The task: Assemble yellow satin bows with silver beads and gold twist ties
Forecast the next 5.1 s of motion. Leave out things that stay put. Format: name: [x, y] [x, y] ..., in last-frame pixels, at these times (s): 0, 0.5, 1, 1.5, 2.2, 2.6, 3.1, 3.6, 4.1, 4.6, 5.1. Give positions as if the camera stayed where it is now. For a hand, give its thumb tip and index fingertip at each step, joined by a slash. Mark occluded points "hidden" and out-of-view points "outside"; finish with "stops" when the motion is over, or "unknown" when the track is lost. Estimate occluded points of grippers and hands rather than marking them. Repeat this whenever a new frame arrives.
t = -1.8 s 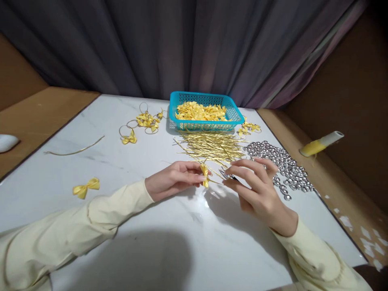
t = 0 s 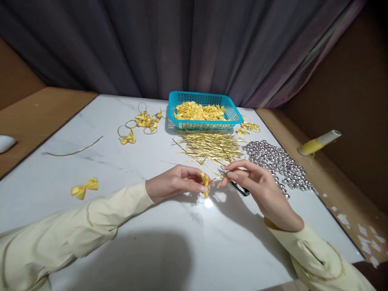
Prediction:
yellow satin bow with silver bead and gold tie: [206, 185] [205, 185] [209, 192] [211, 194] [205, 190] [207, 181] [204, 177] [206, 181] [206, 184] [206, 184] [210, 186]
left hand: [205, 191]/[210, 188] [206, 192]/[213, 191] [209, 195]/[209, 208] [207, 197]/[213, 199] [200, 190]/[207, 188] [203, 182]/[210, 186] [200, 187]/[209, 175] [203, 190]/[208, 183] [204, 188]/[208, 186] [204, 187]/[209, 187] [200, 189]/[218, 182]
right hand: [233, 175]/[229, 171] [230, 178]/[227, 172] [224, 181]/[220, 181] [228, 180]/[224, 174] [229, 183]/[225, 175] [227, 175]/[224, 170] [234, 180]/[221, 166] [218, 191]/[209, 179] [217, 195]/[211, 184] [220, 188]/[212, 188] [221, 185]/[216, 188]

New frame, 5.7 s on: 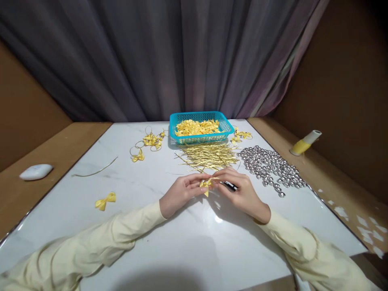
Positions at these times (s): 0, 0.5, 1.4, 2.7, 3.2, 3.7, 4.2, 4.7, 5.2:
yellow satin bow with silver bead and gold tie: [206, 187] [208, 191] [209, 190] [210, 189] [210, 191] [211, 190] [211, 191] [214, 190] [214, 188]
left hand: [209, 190]/[212, 177] [209, 191]/[212, 181] [210, 191]/[207, 185] [207, 190]/[204, 181] [206, 191]/[207, 183] [207, 192]/[205, 190] [206, 194]/[205, 192] [210, 195]/[208, 193] [209, 188]/[208, 187]
right hand: [218, 184]/[211, 186] [214, 189]/[209, 187] [214, 187]/[211, 185] [215, 183]/[215, 188] [214, 184]/[214, 188] [216, 183]/[215, 187] [216, 183]/[216, 186] [219, 184]/[222, 191] [223, 183]/[225, 191]

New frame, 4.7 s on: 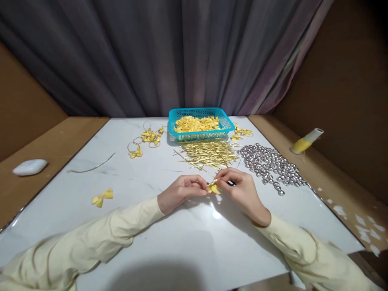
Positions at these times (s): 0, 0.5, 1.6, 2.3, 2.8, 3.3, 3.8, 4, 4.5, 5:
yellow satin bow with silver bead and gold tie: [213, 188] [213, 186] [210, 187] [211, 188] [209, 191] [212, 192] [218, 205] [218, 205] [217, 203] [215, 202]
left hand: [209, 193]/[207, 191] [208, 186]/[206, 184] [198, 187]/[209, 184] [193, 184]/[203, 181] [206, 192]/[208, 193] [203, 194]/[213, 196] [202, 211]/[208, 208] [202, 211]/[207, 207] [203, 209]/[208, 206] [209, 208]/[216, 212]
right hand: [219, 182]/[221, 189] [223, 180]/[224, 189] [216, 190]/[213, 181] [216, 189]/[213, 185] [217, 192]/[211, 190] [224, 196]/[217, 198] [236, 212]/[227, 207] [236, 212]/[226, 202] [232, 209]/[224, 210] [233, 208]/[222, 195]

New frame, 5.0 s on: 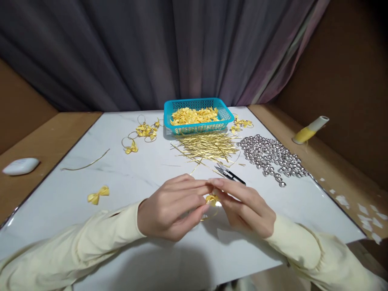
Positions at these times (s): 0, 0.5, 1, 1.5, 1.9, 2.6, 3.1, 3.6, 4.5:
yellow satin bow with silver bead and gold tie: [212, 199] [213, 194] [213, 194] [213, 194] [214, 193] [215, 191] [214, 178] [214, 177] [211, 176]
left hand: [205, 205]/[212, 210] [206, 207]/[209, 209] [204, 207]/[209, 208] [204, 208]/[207, 207] [204, 207]/[209, 210] [202, 201]/[205, 201] [201, 188]/[202, 189] [200, 187]/[205, 187] [204, 178]/[197, 171]
right hand: [231, 204]/[218, 192] [217, 207]/[215, 202] [220, 204]/[215, 201] [218, 207]/[215, 204] [220, 205]/[215, 205] [223, 203]/[218, 203] [222, 190]/[218, 192] [224, 184]/[220, 186] [221, 182]/[217, 185]

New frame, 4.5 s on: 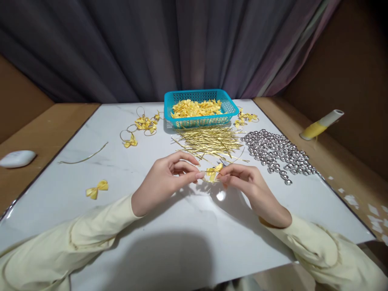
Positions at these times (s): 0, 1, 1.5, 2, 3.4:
yellow satin bow with silver bead and gold tie: [213, 172] [207, 169] [212, 187] [211, 188] [197, 176]
left hand: [206, 174]/[198, 167] [203, 171]/[205, 152] [207, 176]/[208, 168] [213, 192]/[214, 189] [199, 168]/[204, 173]
right hand: [223, 179]/[220, 182] [214, 183]/[215, 183] [219, 177]/[217, 175] [218, 174]/[216, 172] [219, 177]/[212, 163]

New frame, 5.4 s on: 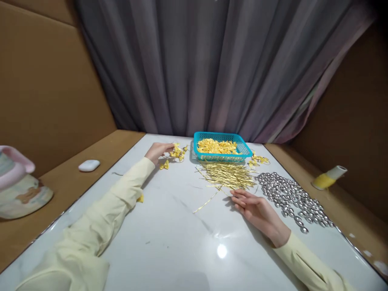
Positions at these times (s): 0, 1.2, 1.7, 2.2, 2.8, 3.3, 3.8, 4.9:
handful of yellow satin bows: hidden hidden hidden [201, 148] [211, 133] [184, 166] [172, 190] [172, 192]
left hand: [173, 141]/[173, 141] [131, 210]/[121, 204] [139, 199]/[144, 200] [143, 201]/[148, 189] [143, 201]/[149, 190] [142, 196]/[150, 185] [146, 207]/[153, 188] [172, 225]/[169, 215]

